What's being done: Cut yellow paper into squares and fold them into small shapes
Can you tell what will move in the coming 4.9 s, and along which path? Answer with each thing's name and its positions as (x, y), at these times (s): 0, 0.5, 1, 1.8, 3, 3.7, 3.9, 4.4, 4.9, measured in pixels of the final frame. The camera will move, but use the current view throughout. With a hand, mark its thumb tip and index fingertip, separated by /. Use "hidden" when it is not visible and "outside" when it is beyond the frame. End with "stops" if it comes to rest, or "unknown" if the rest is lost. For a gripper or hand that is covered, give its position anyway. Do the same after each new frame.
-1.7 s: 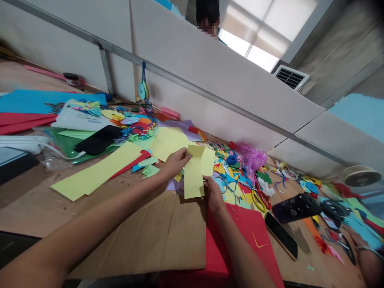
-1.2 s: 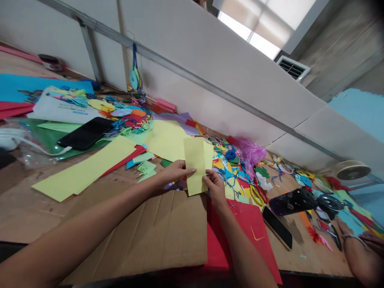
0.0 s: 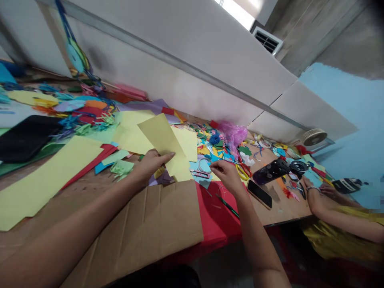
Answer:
small scissors: (200, 174) (197, 172) (199, 159) (198, 166) (197, 163) stops
left hand: (177, 154)/(175, 155) (178, 155)/(177, 155) (179, 154)/(178, 156) (184, 158)/(180, 161) (185, 160)/(177, 166) (185, 160)/(175, 168) (186, 161)/(180, 165) (185, 163)/(179, 168) (188, 163)/(177, 171)
right hand: (211, 168)/(209, 168) (204, 174)/(202, 175) (196, 163)/(198, 157) (200, 163)/(196, 167) (197, 166)/(198, 171) stops

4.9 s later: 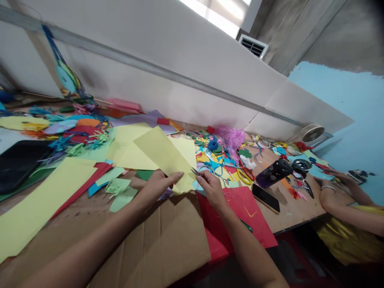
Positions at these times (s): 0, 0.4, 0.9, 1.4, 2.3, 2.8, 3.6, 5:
left hand: (187, 175)/(176, 184) (187, 175)/(176, 185) (189, 176)/(183, 183) (190, 177)/(183, 184) (190, 177)/(188, 180) (190, 177)/(184, 184) (185, 173)/(177, 184) (190, 176)/(192, 190)

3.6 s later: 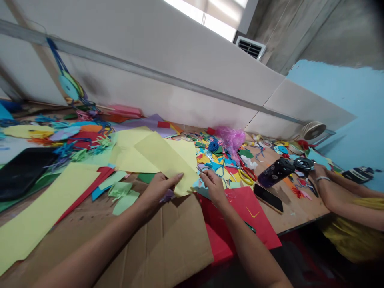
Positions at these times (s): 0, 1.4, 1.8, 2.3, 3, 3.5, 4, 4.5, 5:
yellow paper strip: (167, 162) (174, 163) (175, 163) (171, 173) (171, 171) (171, 171) (171, 172) (166, 165) (184, 166)
small scissors: (201, 175) hidden hidden hidden hidden hidden hidden (200, 187) hidden
left hand: (186, 174)/(178, 186) (191, 177)/(193, 191) (193, 180)/(193, 189) (192, 182)/(194, 185) (192, 182)/(190, 192) (192, 180)/(189, 189) (193, 181)/(190, 190) (190, 177)/(186, 187) (192, 187)/(183, 198)
right hand: (201, 174)/(202, 182) (198, 179)/(203, 179) (198, 178)/(202, 180) (197, 179)/(202, 174) (198, 178)/(201, 180) (197, 178)/(200, 178) (194, 181)/(196, 182) (202, 176)/(203, 178) (195, 181)/(199, 178)

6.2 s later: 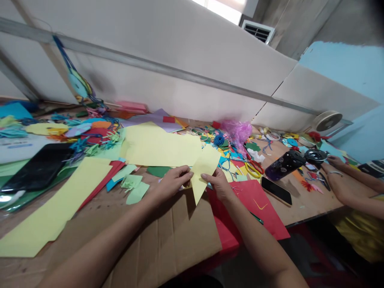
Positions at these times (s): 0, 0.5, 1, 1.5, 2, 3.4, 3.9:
yellow paper strip: (203, 171) (207, 177) (205, 175) (205, 178) (206, 177) (210, 168) (210, 167)
right hand: (200, 176)/(201, 166) (206, 172)/(204, 171) (204, 174)/(204, 170) (208, 171)/(207, 173) (206, 173)/(204, 169) stops

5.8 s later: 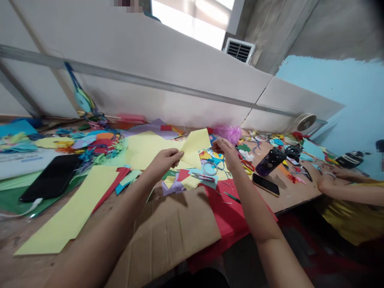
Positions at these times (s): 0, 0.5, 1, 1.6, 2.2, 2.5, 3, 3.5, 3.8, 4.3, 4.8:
yellow paper strip: (194, 148) (202, 138) (201, 134) (197, 128) (198, 133) (205, 144) (196, 134) (187, 128) (190, 131) (189, 131) (199, 142)
small scissors: (203, 178) (203, 178) (203, 178) (203, 178) (203, 178) (203, 178) (203, 178) (203, 178) (198, 177) (211, 156) (215, 158)
left hand: (186, 153)/(177, 162) (190, 146)/(186, 153) (189, 143)/(183, 149) (188, 143)/(181, 150) (185, 139)/(191, 151) (194, 149)/(190, 155) (193, 143)/(187, 145) (185, 141)/(182, 139) (186, 141)/(184, 139) (187, 139)/(182, 139) (195, 149)/(189, 151)
right hand: (217, 138)/(214, 144) (197, 141)/(195, 142) (196, 138)/(193, 138) (200, 134)/(198, 139) (196, 143)/(198, 143) (199, 143)/(196, 140) (201, 140)/(199, 137) (207, 148)/(207, 147) (205, 179)/(201, 177) (214, 162)/(214, 161) (218, 158)/(210, 163)

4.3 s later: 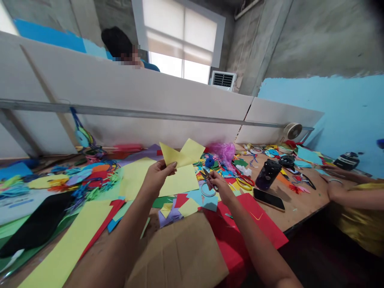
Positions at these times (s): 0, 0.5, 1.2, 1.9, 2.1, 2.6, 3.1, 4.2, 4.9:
yellow paper strip: (182, 154) (194, 163) (197, 167) (198, 168) (197, 168) (198, 168) (199, 169) (201, 172) (204, 176)
left hand: (181, 163)/(177, 162) (190, 170)/(185, 173) (192, 174)/(188, 175) (193, 175)/(188, 176) (193, 175)/(189, 176) (193, 175)/(189, 176) (193, 176)/(190, 177) (197, 180)/(194, 179) (199, 183)/(197, 183)
right hand: (211, 181)/(211, 180) (214, 176)/(208, 183) (212, 180)/(207, 186) (212, 180)/(207, 186) (212, 180)/(207, 185) (211, 181)/(207, 186) (211, 181)/(207, 186) (211, 180)/(211, 189) (211, 181)/(214, 191)

